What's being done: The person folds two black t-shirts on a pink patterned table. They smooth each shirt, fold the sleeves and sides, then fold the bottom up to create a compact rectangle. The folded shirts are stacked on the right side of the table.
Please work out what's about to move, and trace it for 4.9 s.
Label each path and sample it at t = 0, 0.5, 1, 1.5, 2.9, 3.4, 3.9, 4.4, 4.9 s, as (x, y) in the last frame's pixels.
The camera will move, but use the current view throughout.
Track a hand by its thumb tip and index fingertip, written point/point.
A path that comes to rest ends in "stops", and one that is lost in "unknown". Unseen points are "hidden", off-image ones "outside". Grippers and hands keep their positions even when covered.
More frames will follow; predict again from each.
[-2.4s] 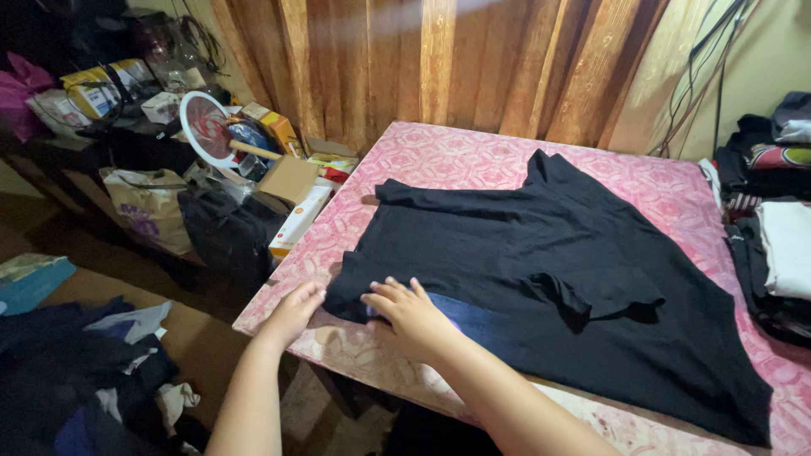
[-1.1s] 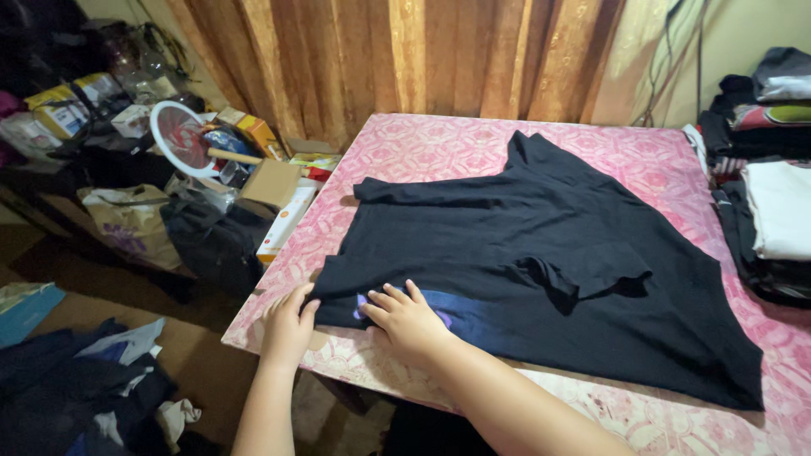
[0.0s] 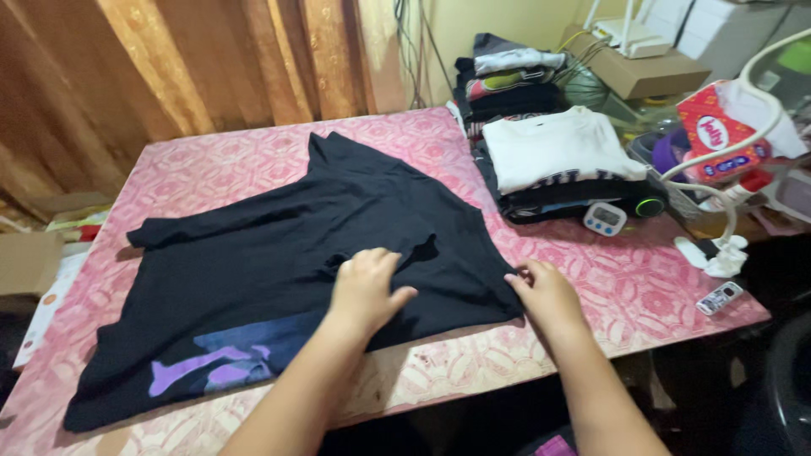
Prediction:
black t-shirt with blue and purple print: (310, 272) (312, 274) (318, 272) (325, 259) (327, 257) (329, 252) (328, 269) (325, 257) (324, 266)
left hand: (411, 293)/(395, 257) (360, 278)/(363, 256) (337, 230)/(340, 223) (459, 262)/(471, 252) (377, 197)/(372, 192) (326, 232)/(316, 230) (213, 323)/(188, 311) (119, 316)/(108, 312) (126, 378)/(86, 390)
right hand: (513, 278)/(520, 274) (488, 260)/(494, 228) (423, 204)/(423, 200) (518, 267)/(524, 269) (528, 304)/(525, 298) (512, 290)/(519, 277) (391, 223)/(398, 211) (398, 184)/(407, 174) (509, 235)/(511, 232)

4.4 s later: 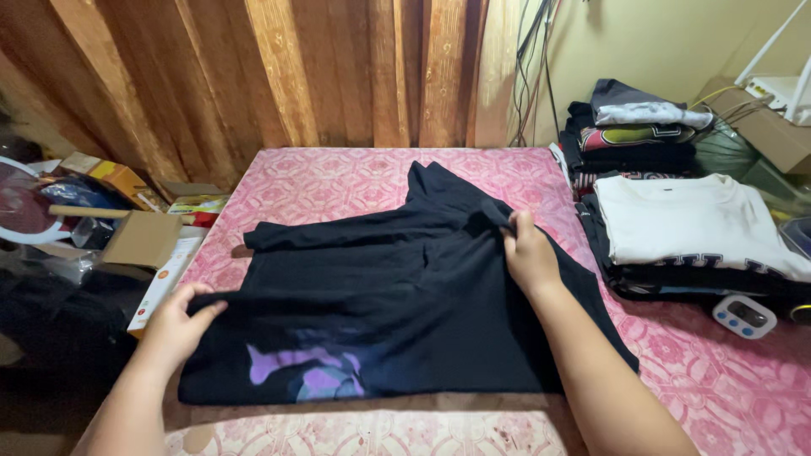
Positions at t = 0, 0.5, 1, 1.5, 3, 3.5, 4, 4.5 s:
black t-shirt with blue and purple print: (418, 291) (405, 293) (414, 298) (416, 309) (417, 303) (417, 307) (417, 311) (420, 315)
left hand: (222, 308)/(213, 302) (215, 367)/(181, 370) (208, 377)/(188, 372) (203, 382)/(192, 359) (439, 256)/(434, 249) (426, 266)/(442, 235) (442, 258)/(426, 246) (458, 289)/(457, 258)
right hand: (506, 229)/(518, 220) (628, 311)/(628, 305) (631, 395)/(648, 397) (633, 398)/(626, 372) (508, 250)/(506, 241) (507, 271)/(489, 237) (504, 271)/(514, 251) (562, 273)/(557, 263)

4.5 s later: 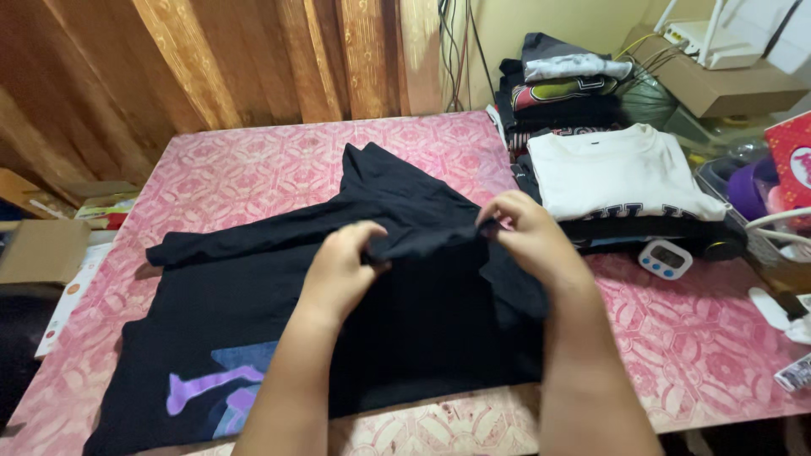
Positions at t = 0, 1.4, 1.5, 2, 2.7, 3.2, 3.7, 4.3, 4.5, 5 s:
black t-shirt with blue and purple print: (348, 299) (365, 314) (367, 320) (372, 319) (334, 302) (338, 288) (347, 286) (350, 319) (338, 352) (361, 354)
left hand: (385, 267)/(381, 235) (400, 401)/(362, 341) (351, 397)/(310, 349) (214, 411)/(160, 395) (197, 251)/(196, 240) (187, 266)/(188, 245) (172, 257)/(171, 239) (140, 250)/(143, 240) (125, 312)/(126, 294) (124, 340)/(135, 317)
right hand: (490, 237)/(485, 227) (458, 351)/(461, 305) (462, 352)/(469, 304) (469, 358)/(469, 312) (369, 175)/(378, 177) (387, 151)/(399, 141) (433, 136)/(435, 122) (472, 196)/(473, 178) (497, 330)/(482, 291) (497, 349)/(475, 319)

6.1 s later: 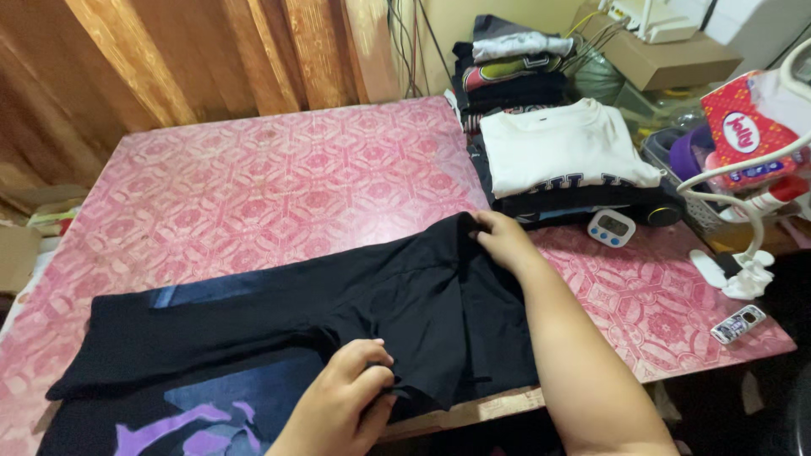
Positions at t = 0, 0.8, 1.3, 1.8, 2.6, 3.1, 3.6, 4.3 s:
black t-shirt with blue and purple print: (310, 336) (316, 344) (321, 348) (322, 346) (327, 342) (320, 344) (323, 359) (336, 359)
left hand: (389, 410)/(386, 391) (413, 414)/(431, 384) (469, 406)/(468, 399) (488, 326)/(471, 274) (476, 315)/(472, 276) (478, 307)/(475, 274) (414, 350)/(394, 306) (96, 379)/(67, 377)
right hand: (474, 238)/(473, 226) (488, 242)/(474, 234) (493, 227)/(478, 215) (494, 237)/(482, 224) (517, 288)/(512, 273) (490, 235)/(491, 228) (474, 282)/(464, 249) (377, 455)/(364, 423)

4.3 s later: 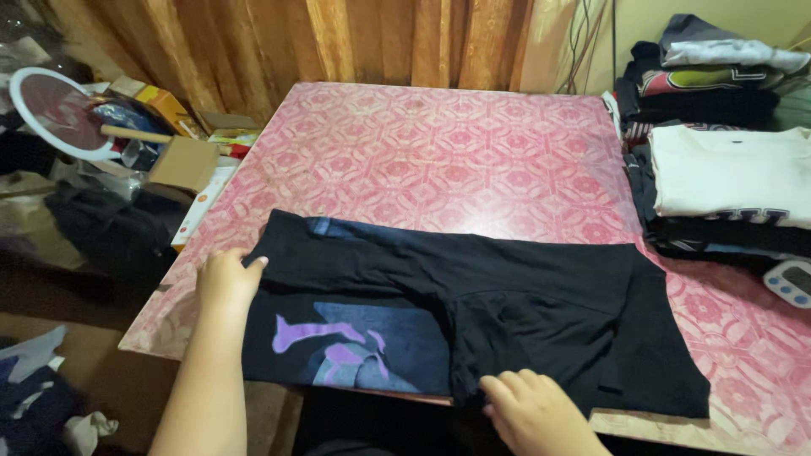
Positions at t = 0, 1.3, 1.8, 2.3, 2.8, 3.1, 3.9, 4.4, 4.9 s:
black t-shirt with blue and purple print: (463, 314) (452, 321) (457, 321) (451, 320) (453, 322) (446, 320) (445, 313) (451, 312) (467, 307)
left hand: (266, 258)/(247, 249) (472, 408)/(507, 385) (478, 400)/(496, 382) (483, 443)/(509, 417) (457, 417)/(478, 392) (478, 283)/(477, 275) (478, 315)/(492, 283) (450, 301)/(422, 263) (241, 275)/(224, 279)
right hand: (487, 414)/(482, 380) (587, 449)/(568, 410) (580, 425)/(561, 396) (626, 432)/(619, 413) (600, 430)/(570, 408) (598, 323)/(602, 326) (580, 306)/(602, 295) (533, 317)/(549, 276) (470, 345)/(477, 310)

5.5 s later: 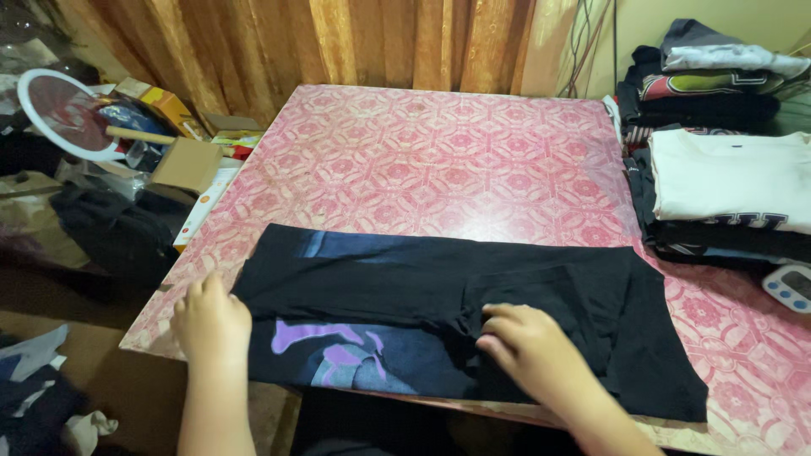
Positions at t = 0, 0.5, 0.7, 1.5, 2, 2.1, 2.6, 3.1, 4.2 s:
black t-shirt with blue and purple print: (463, 317) (438, 311) (445, 310) (478, 319) (510, 326) (510, 320) (518, 324) (527, 323) (471, 316)
left hand: (234, 293)/(220, 271) (332, 244)/(303, 219) (293, 251)/(246, 246) (370, 271)/(358, 245) (409, 436)/(415, 351) (391, 397)/(407, 352) (463, 397)/(471, 355) (415, 336)/(397, 287) outside/(568, 374)
right hand: (483, 341)/(489, 326) (569, 273)/(585, 247) (578, 264)/(594, 239) (487, 299)/(455, 284) (431, 308)/(429, 278) (428, 293)/(426, 275) (477, 286)/(470, 265) (432, 305)/(442, 268) (605, 307)/(623, 292)

